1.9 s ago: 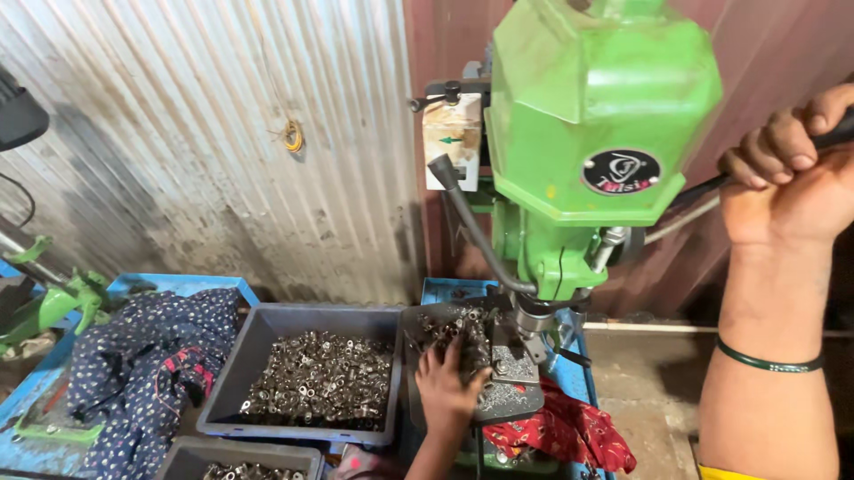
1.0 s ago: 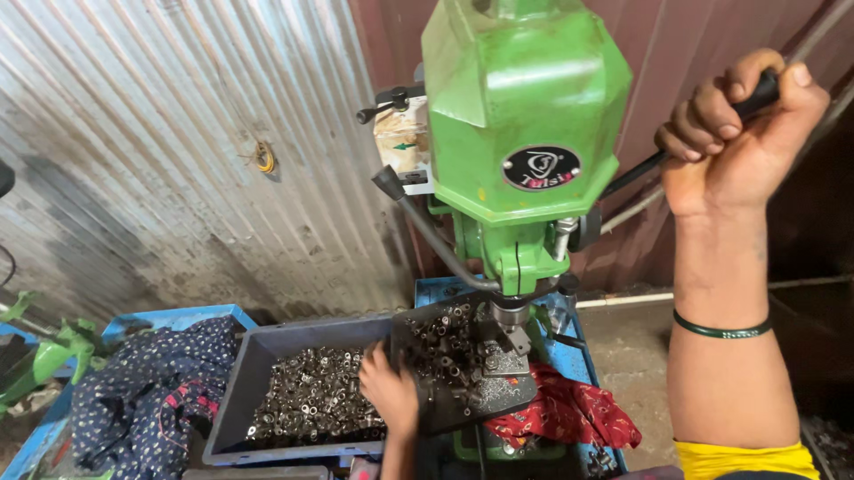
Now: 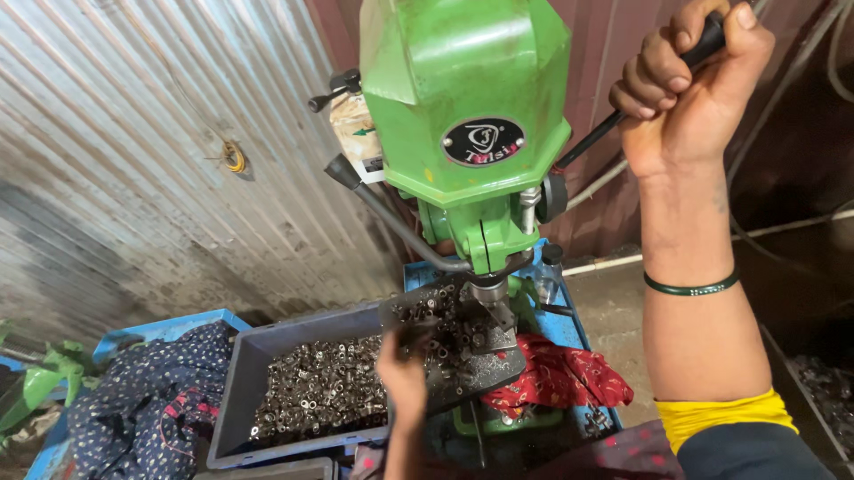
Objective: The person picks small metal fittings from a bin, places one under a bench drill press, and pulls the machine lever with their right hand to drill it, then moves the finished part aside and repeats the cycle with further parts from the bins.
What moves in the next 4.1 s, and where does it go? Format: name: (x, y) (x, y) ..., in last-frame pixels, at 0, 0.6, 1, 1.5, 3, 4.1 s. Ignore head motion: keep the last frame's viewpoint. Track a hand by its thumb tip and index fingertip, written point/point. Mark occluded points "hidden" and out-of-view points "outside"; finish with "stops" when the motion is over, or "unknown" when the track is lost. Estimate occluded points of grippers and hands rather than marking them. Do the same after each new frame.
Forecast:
black drill press feed lever: (627, 109) (637, 115) (665, 234) (659, 203) (633, 99) (671, 242)
left hand: (421, 338)/(412, 321) (486, 324)/(474, 312) (487, 319)/(465, 305) (438, 322)/(409, 304) (487, 344)/(480, 333) (477, 332)/(473, 319)
right hand: (751, 20)/(689, 77) (761, 32)/(701, 86) (784, 275)/(727, 286) (800, 193)/(726, 216) outside/(685, 52) (797, 280)/(736, 295)

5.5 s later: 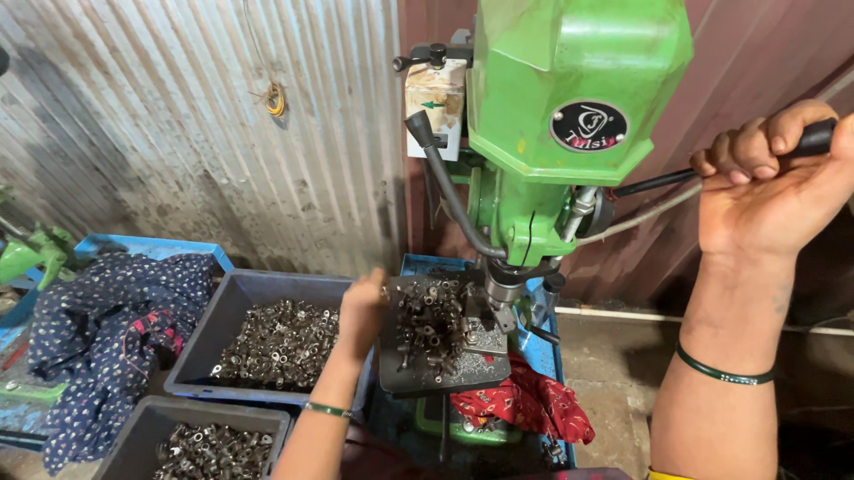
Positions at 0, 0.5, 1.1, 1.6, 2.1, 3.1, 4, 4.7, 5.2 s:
black drill press feed lever: (707, 169) (707, 169) (712, 191) (707, 229) (686, 274) (706, 166) (687, 251) (712, 159) (719, 165)
left hand: (391, 285)/(391, 277) (478, 315)/(472, 302) (482, 324)/(473, 312) (484, 323)/(475, 313) (484, 321)/(475, 308) (481, 325)/(474, 315) (478, 315)/(471, 303) (432, 349)/(433, 329) (459, 327)/(451, 314)
right hand: (852, 136)/(774, 179) outside/(775, 180) outside/(779, 215) (827, 260)/(755, 280) (793, 328)/(730, 332) (828, 136)/(776, 172) (840, 288)/(751, 288) (841, 122)/(775, 159) outside/(783, 168)

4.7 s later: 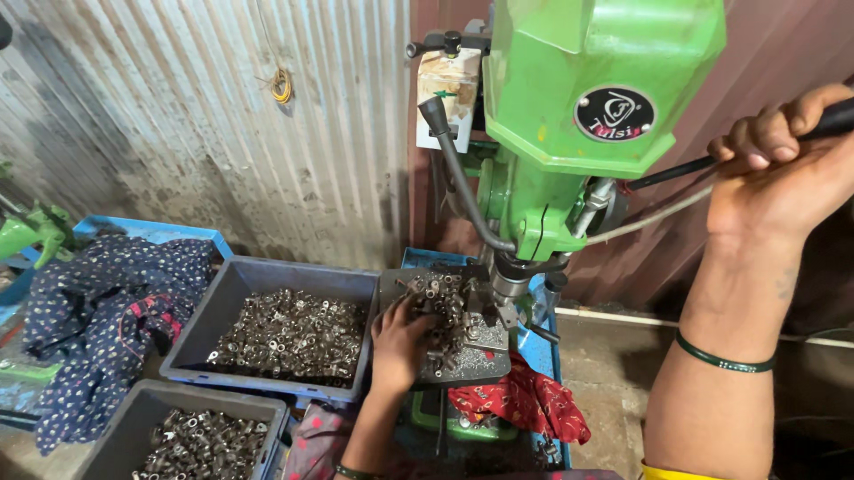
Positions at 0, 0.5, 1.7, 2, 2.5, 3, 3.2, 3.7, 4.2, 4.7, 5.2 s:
black drill press feed lever: (727, 156) (734, 162) (708, 266) (704, 268) (730, 147) (734, 154) (734, 157) (707, 264) (718, 242) (727, 163) (734, 161)
small metal fitting: hidden (459, 309) (492, 307) (492, 305) hidden hidden hidden hidden hidden hidden hidden
left hand: (433, 339)/(434, 320) (461, 319)/(453, 305) (493, 313)/(483, 304) (493, 310)/(483, 299) (481, 296)/(473, 307) (482, 327)/(476, 314) (489, 327)/(479, 316) (490, 308)/(480, 296) (478, 305)/(466, 289) (408, 302)/(391, 284) (455, 317)/(445, 298)
right hand: outside/(792, 158) outside/(800, 167) (837, 319)/(754, 322) (820, 328)/(744, 326) outside/(799, 146) outside/(801, 162) outside/(803, 164) outside/(768, 306) (849, 267)/(770, 272) (848, 133)/(795, 170) outside/(800, 171)

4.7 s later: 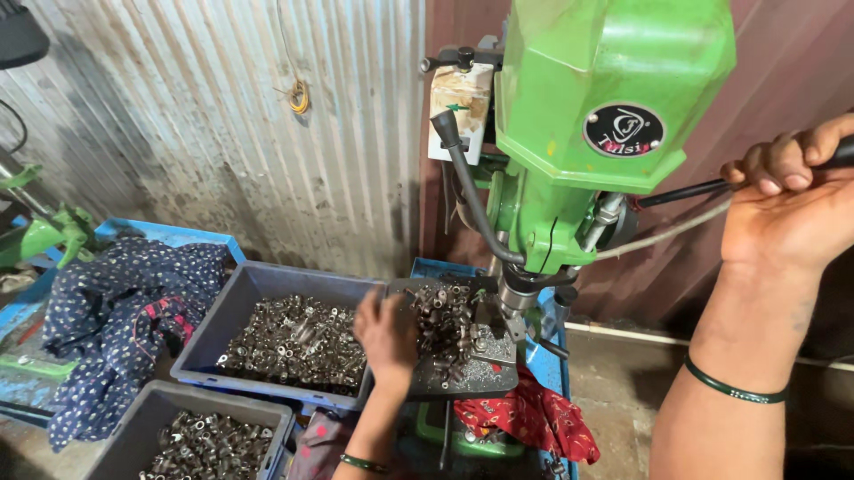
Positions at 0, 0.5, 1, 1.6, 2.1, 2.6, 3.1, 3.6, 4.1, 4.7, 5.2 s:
black drill press feed lever: (737, 181) (744, 179) (749, 182) (712, 283) (748, 190) (753, 199) (721, 284) (717, 283) (751, 186) stops
left hand: (413, 312)/(397, 294) (461, 329)/(450, 309) (504, 329)/(493, 313) (499, 322)/(491, 309) (486, 311)/(480, 318) (484, 330)/(482, 322) (492, 318)/(488, 305) (462, 310)/(459, 295) (434, 309)/(426, 291) (471, 353)/(469, 335) (491, 328)/(481, 313)
right hand: outside/(807, 190) outside/(812, 190) outside/(823, 192) (837, 352)/(757, 341) outside/(823, 210) outside/(815, 222) outside/(773, 330) (846, 350)/(763, 339) outside/(825, 202) outside/(830, 198) outside/(816, 214)

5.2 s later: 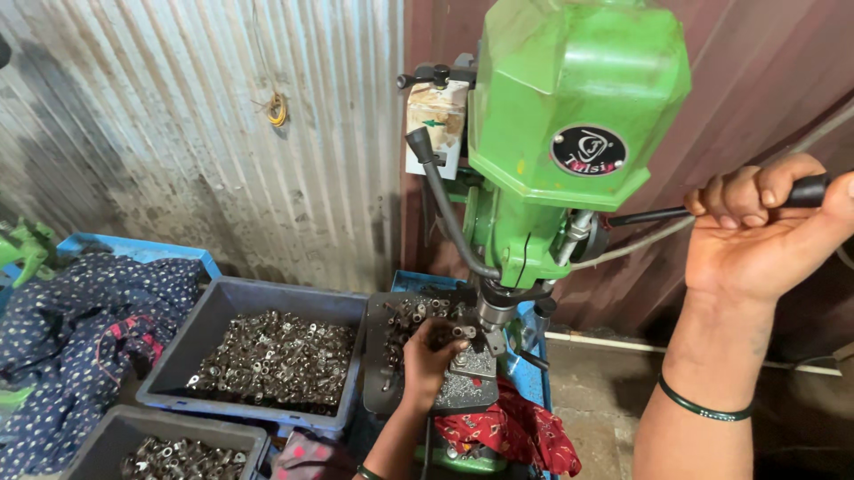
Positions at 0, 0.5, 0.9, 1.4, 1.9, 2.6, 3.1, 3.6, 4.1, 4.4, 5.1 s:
black drill press feed lever: (705, 208) (698, 255) (676, 301) (701, 197) (707, 207) (682, 302) (710, 197) (708, 191) (712, 193) (711, 194) (719, 214)
small metal fitting: hidden hidden hidden hidden hidden hidden hidden hidden hidden (459, 333) (481, 339)
left hand: (466, 344)/(456, 328) (478, 343)/(467, 327) (478, 340)/(466, 325) (461, 327)/(456, 333) (466, 351)/(460, 340) (451, 335)/(441, 317) (464, 343)/(456, 327) (379, 329)/(371, 320) (433, 340)/(437, 325) (463, 340)/(455, 333) (480, 346)/(472, 333)
right hand: outside/(764, 231) outside/(758, 295) (782, 361)/(718, 356) outside/(763, 210) outside/(771, 227) (800, 361)/(728, 352) outside/(774, 207) outside/(778, 186) outside/(779, 184) outside/(777, 188) outside/(783, 234)

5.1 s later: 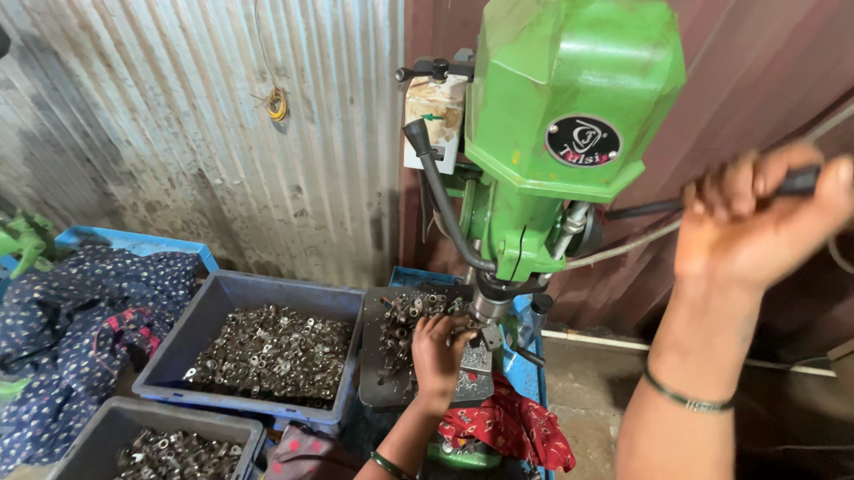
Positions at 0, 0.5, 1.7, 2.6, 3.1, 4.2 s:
black drill press feed lever: (701, 201) (671, 291) (674, 292) (703, 168) (703, 171) (694, 239)
left hand: (473, 334)/(465, 321) (440, 320)/(429, 301) (430, 302)/(428, 319) (446, 321)/(445, 327) (467, 335)/(464, 323) (453, 329)/(454, 318)
right hand: (853, 194)/(759, 220) (779, 348)/(710, 342) (773, 350)/(723, 360) (826, 128)/(766, 159) (833, 139)/(769, 166) (828, 239)/(762, 260)

